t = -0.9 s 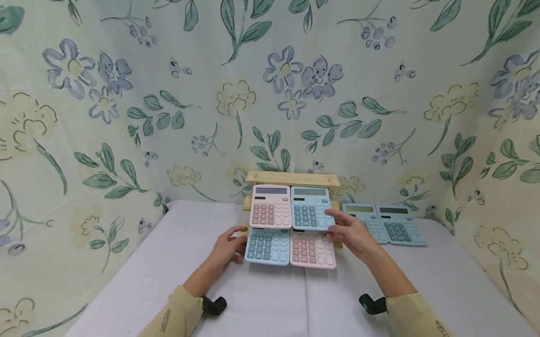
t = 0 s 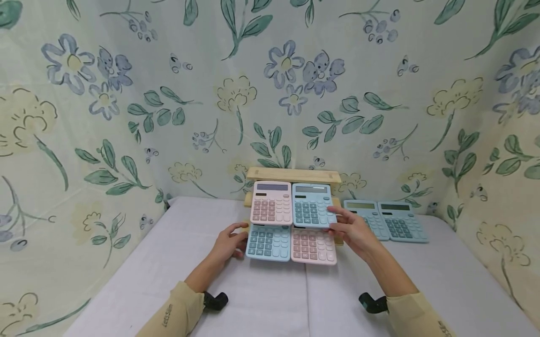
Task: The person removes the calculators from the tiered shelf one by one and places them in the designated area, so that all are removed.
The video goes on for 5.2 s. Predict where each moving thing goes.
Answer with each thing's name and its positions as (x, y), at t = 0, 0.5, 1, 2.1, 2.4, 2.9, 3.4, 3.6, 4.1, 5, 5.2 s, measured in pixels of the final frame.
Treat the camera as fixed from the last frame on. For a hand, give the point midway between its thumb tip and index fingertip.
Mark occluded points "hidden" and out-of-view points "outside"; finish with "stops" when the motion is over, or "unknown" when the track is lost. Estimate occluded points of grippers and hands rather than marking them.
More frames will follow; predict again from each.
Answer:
light blue calculator: (314, 205) (316, 206) (319, 207) (347, 213) (359, 216) (373, 224) (387, 232) (392, 235) (404, 244) (418, 252) (420, 253)
right hand: (334, 216) (336, 218) (341, 218) (369, 225) (381, 228) (399, 237) (412, 247) (419, 252) (432, 260) (451, 267) (453, 267)

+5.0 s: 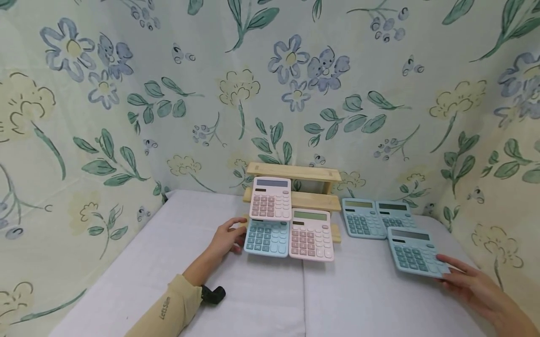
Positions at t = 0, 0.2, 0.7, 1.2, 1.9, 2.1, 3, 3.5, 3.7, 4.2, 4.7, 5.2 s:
right hand: (446, 267) (449, 267) (452, 271) (452, 272) (451, 270) (449, 268) (447, 267) (445, 265) (449, 262) (433, 248) (411, 242) (389, 235)

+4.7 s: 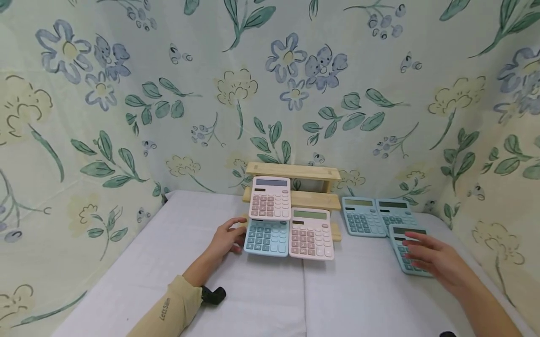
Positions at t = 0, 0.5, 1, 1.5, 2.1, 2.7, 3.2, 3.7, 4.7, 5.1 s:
right hand: (411, 240) (389, 234) (363, 227) (340, 222) (323, 216) (311, 210) (304, 210) (295, 208) (290, 210) (289, 211)

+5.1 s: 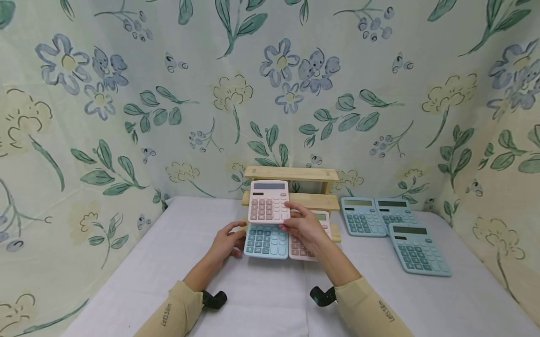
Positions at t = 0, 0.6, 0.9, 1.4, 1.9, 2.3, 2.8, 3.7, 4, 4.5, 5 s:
pink calculator: (269, 201) (272, 203) (278, 203) (289, 204) (306, 206) (321, 210) (338, 218) (368, 235) (374, 240) (376, 247) (378, 251)
right hand: (288, 212) (292, 214) (299, 214) (311, 216) (330, 218) (344, 223) (363, 231) (393, 251) (399, 256) (403, 262) (405, 266)

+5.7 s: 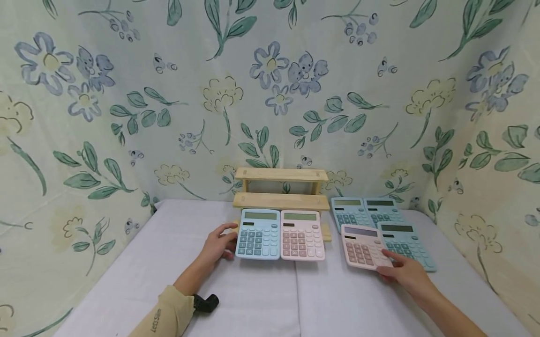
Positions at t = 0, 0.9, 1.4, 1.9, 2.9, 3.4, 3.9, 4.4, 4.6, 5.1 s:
right hand: (386, 262) (382, 256) (383, 256) (387, 256) (365, 260) (366, 264) (368, 264) (370, 261) (372, 260) (376, 256)

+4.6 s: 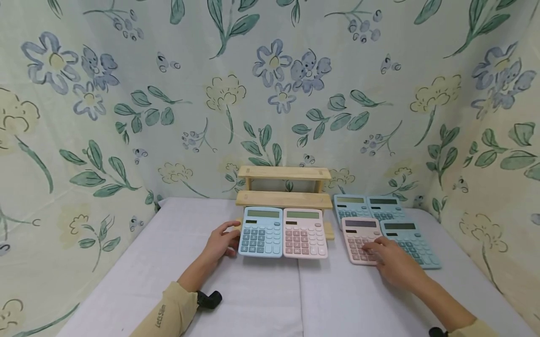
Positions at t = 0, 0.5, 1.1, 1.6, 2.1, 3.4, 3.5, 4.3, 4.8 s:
right hand: (375, 259) (379, 255) (419, 250) (432, 258) (431, 258) (404, 240) (399, 240) (366, 240) (349, 241)

